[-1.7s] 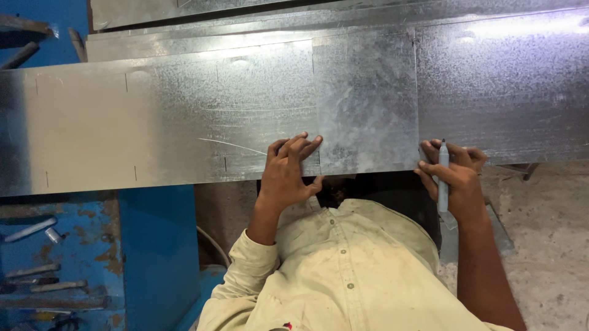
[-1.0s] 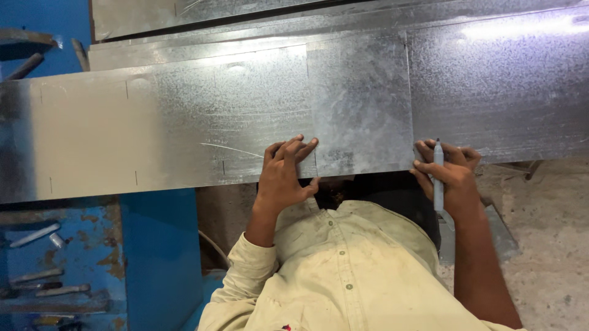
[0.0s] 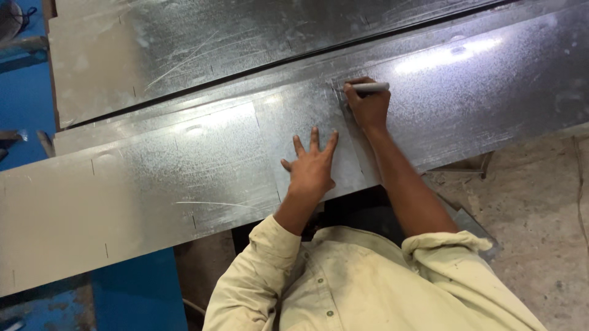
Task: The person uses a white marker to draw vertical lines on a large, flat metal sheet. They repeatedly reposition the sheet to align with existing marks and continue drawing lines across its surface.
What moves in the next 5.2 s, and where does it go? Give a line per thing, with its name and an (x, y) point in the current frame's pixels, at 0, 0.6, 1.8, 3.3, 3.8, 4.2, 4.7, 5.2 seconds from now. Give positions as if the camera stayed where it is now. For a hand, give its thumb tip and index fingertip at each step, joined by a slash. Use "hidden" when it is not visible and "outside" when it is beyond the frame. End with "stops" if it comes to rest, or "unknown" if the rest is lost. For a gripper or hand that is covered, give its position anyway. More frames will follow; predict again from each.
white marker pen: (368, 87) (365, 87) (403, 169) hidden (365, 168) (360, 170) (356, 154) (341, 164)
small rectangular metal template plate: (306, 140) (299, 137) (309, 118) (215, 132) (215, 132) (210, 125) (220, 142) (257, 135)
long galvanized metal sheet: (258, 154) (258, 154) (258, 154) (205, 150) (264, 134) (265, 132) (231, 140) (231, 140)
left hand: (329, 187)/(335, 132) (322, 172)/(338, 131) (325, 170)/(338, 130) (237, 197)/(245, 213) (163, 221)/(173, 228) (191, 178)/(166, 177) (263, 156)/(226, 148) (278, 195)/(246, 160)
right hand: (347, 85)/(348, 83) (345, 81)/(346, 81) (385, 159)/(385, 159) (420, 140)/(405, 130) (366, 164)/(356, 154) (352, 172)/(349, 159) (338, 156)/(337, 142) (321, 185)/(325, 156)

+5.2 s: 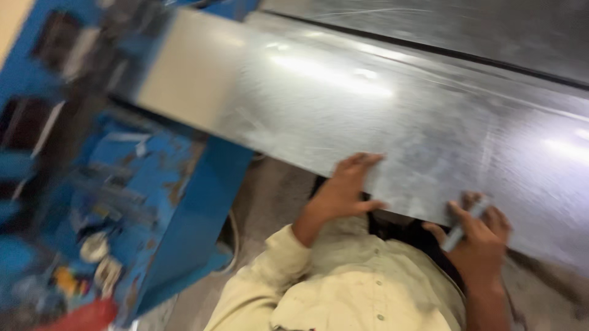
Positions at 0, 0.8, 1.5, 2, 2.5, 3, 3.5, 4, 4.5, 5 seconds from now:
white marker pen: (465, 225) (465, 238) (471, 243) (468, 247) (471, 244) (472, 243) (474, 245) (477, 244) (502, 265) (498, 262)
small rectangular metal template plate: (433, 152) (469, 159) (468, 156) (467, 159) (469, 158) (466, 157) (468, 157) (470, 156) (484, 166) (484, 162)
left hand: (384, 207)/(379, 158) (382, 212)/(391, 163) (381, 210)/(391, 160) (382, 213)/(395, 162) (383, 211)/(390, 159) (383, 215)/(395, 163) (384, 212)/(391, 161) (384, 212)/(395, 162) (383, 212)/(397, 182) (382, 208)/(395, 180)
right hand: (427, 228)/(454, 206) (431, 230)/(456, 224) (438, 231)/(463, 225) (437, 232)/(462, 228) (438, 229)/(463, 225) (439, 230)/(465, 225) (440, 231)/(466, 226) (442, 231)/(468, 225) (479, 250)/(488, 244) (476, 247)/(482, 245)

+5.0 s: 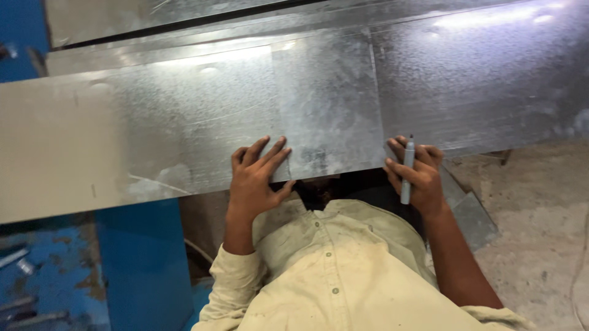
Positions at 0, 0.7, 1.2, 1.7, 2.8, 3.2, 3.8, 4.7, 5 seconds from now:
white marker pen: (407, 171) (410, 169) (408, 167) (406, 170) (451, 118) (401, 53) (410, 48) (397, 60) (399, 66)
small rectangular metal template plate: (329, 107) (318, 107) (317, 106) (332, 104) (342, 104) (345, 99) (319, 92) (326, 86) (320, 91)
left hand: (292, 181)/(288, 149) (293, 179)/(289, 148) (291, 179)/(288, 147) (293, 181)/(286, 149) (316, 163)/(298, 111) (352, 167)/(362, 97) (349, 164)/(362, 97) (354, 168)/(364, 100) (352, 170)/(362, 102)
right hand: (386, 167)/(389, 163) (388, 164)/(390, 163) (386, 164)/(389, 160) (383, 169)/(386, 161) (465, 104)/(436, 92) (383, 43)/(385, 41) (386, 38)/(386, 41) (384, 45)/(384, 37) (386, 50)/(385, 46)

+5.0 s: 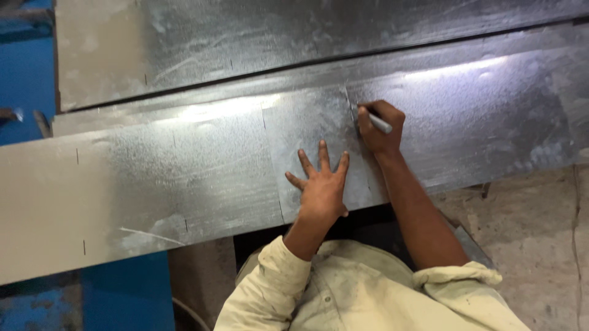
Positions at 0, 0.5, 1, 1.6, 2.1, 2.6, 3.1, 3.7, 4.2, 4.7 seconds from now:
white marker pen: (375, 120) (398, 150) (399, 198) (399, 197) (405, 185) hidden hidden (418, 156) (419, 165) (387, 196)
small rectangular metal template plate: (315, 152) (318, 142) (333, 134) (321, 139) (306, 145) (256, 139) (256, 139) (256, 139) (247, 148) (331, 154)
long galvanized metal sheet: (255, 168) (255, 168) (255, 168) (255, 168) (255, 168) (239, 152) (221, 157) (263, 144) (237, 156) (237, 156)
left hand: (344, 216)/(346, 152) (342, 210)/(343, 152) (345, 204)/(347, 154) (345, 204)/(344, 154) (334, 205)/(337, 165) (274, 214)/(283, 225) (244, 209)/(255, 226) (179, 241)/(189, 246) (241, 145)/(190, 146) (292, 202)/(272, 169)
right hand: (362, 108)/(361, 104) (383, 136)/(379, 130) (380, 179)/(384, 176) (379, 178)/(383, 178) (392, 168)/(398, 161) unknown

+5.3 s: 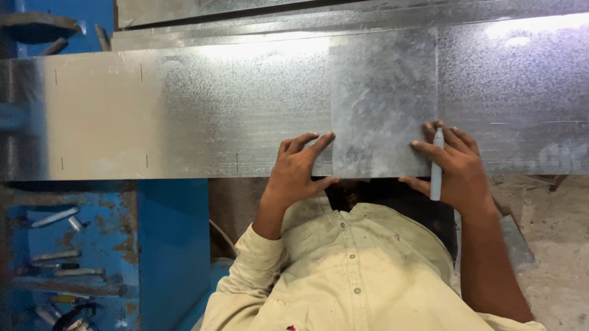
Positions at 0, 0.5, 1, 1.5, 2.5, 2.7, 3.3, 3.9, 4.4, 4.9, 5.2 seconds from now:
white marker pen: (437, 164) (439, 160) (440, 161) (439, 154) (438, 159) (438, 159) (460, 172) (461, 174) (460, 168) (463, 173) (464, 177)
left hand: (337, 180)/(331, 134) (335, 177)/(333, 130) (337, 176)/(331, 130) (337, 172)/(327, 127) (337, 174)/(327, 126) (337, 175)/(327, 126) (335, 174)/(324, 123) (333, 173)/(324, 122) (335, 170)/(325, 120) (337, 177)/(328, 127) (336, 177)/(327, 128)
right hand: (402, 177)/(415, 142) (405, 172)/(419, 142) (406, 174)/(419, 144) (405, 174)/(417, 139) (404, 170)/(419, 143) (403, 171)/(419, 143) (426, 171)/(442, 151) (427, 172)/(440, 154) (427, 169)/(441, 148) (434, 179)/(441, 155) (434, 177)/(441, 159)

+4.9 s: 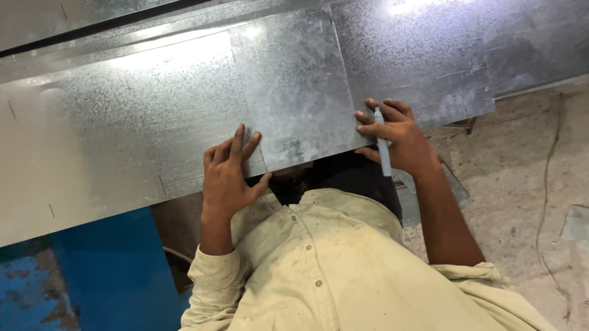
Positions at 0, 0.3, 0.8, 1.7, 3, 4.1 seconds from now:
white marker pen: (382, 142) (383, 145) (385, 142) (386, 33) (371, 27) (398, 134)
left hand: (269, 174)/(244, 127) (267, 175)/(243, 129) (267, 176)/(250, 132) (312, 140)/(304, 70) (306, 126)/(320, 63) (304, 121)/(323, 60)
right hand: (359, 153)/(360, 128) (359, 151)/(360, 132) (360, 149)/(363, 132) (369, 25)/(370, 17) (357, 18)/(357, 23) (385, 119)/(386, 119)

